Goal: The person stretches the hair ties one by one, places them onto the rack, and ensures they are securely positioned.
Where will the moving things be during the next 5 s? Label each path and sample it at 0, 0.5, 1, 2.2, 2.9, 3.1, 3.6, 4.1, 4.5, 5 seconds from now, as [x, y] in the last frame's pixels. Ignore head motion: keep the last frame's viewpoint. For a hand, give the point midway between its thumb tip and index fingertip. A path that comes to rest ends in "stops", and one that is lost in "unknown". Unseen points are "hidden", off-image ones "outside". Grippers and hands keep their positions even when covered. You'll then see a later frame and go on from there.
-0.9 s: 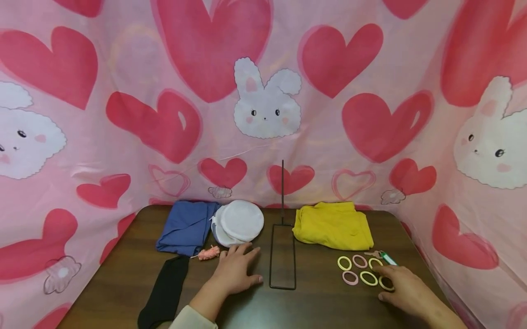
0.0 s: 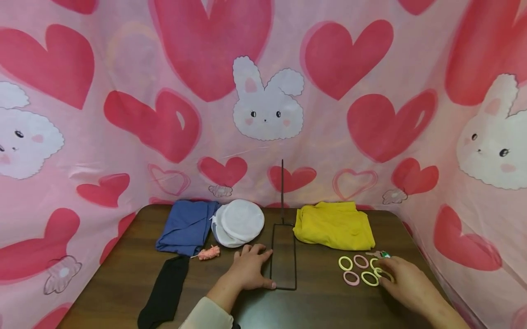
yellow hair tie: [383, 273] [345, 244] [317, 230] [286, 215] [282, 204] [282, 204] [280, 205] [282, 183] [282, 168] [281, 166]
right hand: [379, 275] [344, 249] [312, 234] [283, 219] [288, 202] [288, 203] [284, 210] [285, 189] [286, 174] [298, 185]

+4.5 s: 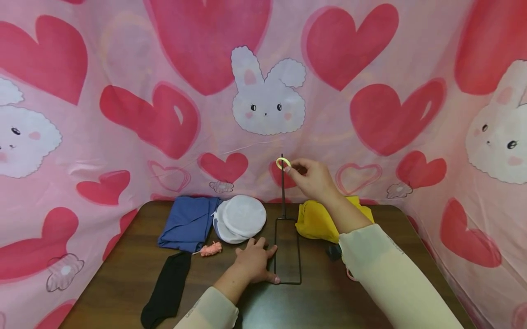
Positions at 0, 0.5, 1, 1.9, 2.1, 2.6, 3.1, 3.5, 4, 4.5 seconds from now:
yellow hair tie: [374, 274] [374, 274] [374, 274] [374, 274] [374, 274] [370, 262] [350, 241] [328, 229] [307, 220] [292, 216]
right hand: [287, 169] [300, 181] [328, 220] [371, 275] [375, 278] [371, 266] [351, 247] [329, 234] [308, 225] [294, 221]

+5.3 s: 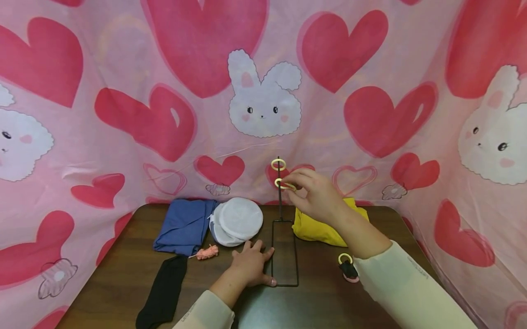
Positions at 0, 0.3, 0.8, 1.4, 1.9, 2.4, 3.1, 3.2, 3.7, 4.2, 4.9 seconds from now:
yellow hair tie: [284, 184] [285, 172] [279, 167] stops
yellow hair tie: [377, 260] [377, 260] [377, 260] [377, 260] [377, 260] [377, 260] [378, 262] [378, 261] [365, 247] [341, 233] [304, 219]
right hand: [283, 190] [282, 175] [288, 174] [318, 208] [348, 237] [370, 258] [379, 265] [378, 264] [367, 251] [343, 237] [303, 223]

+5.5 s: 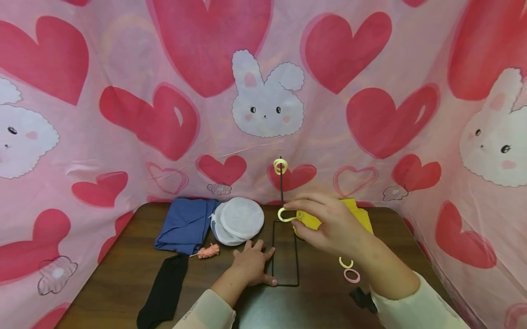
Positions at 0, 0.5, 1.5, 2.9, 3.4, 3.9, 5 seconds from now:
yellow hair tie: [288, 214] [287, 188] [281, 168] stops
pink hair tie: [361, 259] [361, 259] [361, 259] [361, 259] [361, 257] [356, 250] [314, 227]
right hand: [289, 217] [286, 193] [298, 185] [358, 256] [362, 261] [358, 253] [314, 232]

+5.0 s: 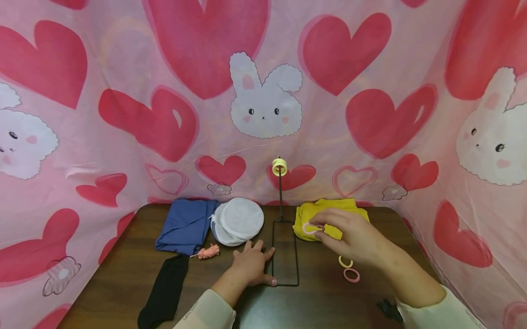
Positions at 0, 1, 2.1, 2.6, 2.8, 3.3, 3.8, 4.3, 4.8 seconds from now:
pink hair tie: [312, 228] [287, 198] [280, 171] stops
yellow hair tie: [345, 260] [345, 260] [345, 260] [345, 260] [345, 260] [345, 260] [345, 259] [342, 255] [329, 243]
right hand: [313, 233] [287, 205] [304, 189] [329, 217] [335, 229] [346, 256] [346, 263] [343, 257] [331, 246]

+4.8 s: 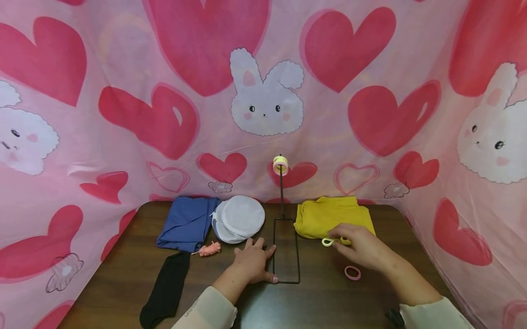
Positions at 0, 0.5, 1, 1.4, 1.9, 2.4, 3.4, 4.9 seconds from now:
yellow hair tie: [329, 241] [313, 224] [293, 215] [285, 210] [286, 183] [280, 171] stops
right hand: [332, 245] [316, 228] [298, 219] [288, 214] [286, 189] [287, 175] [327, 227] [351, 275]

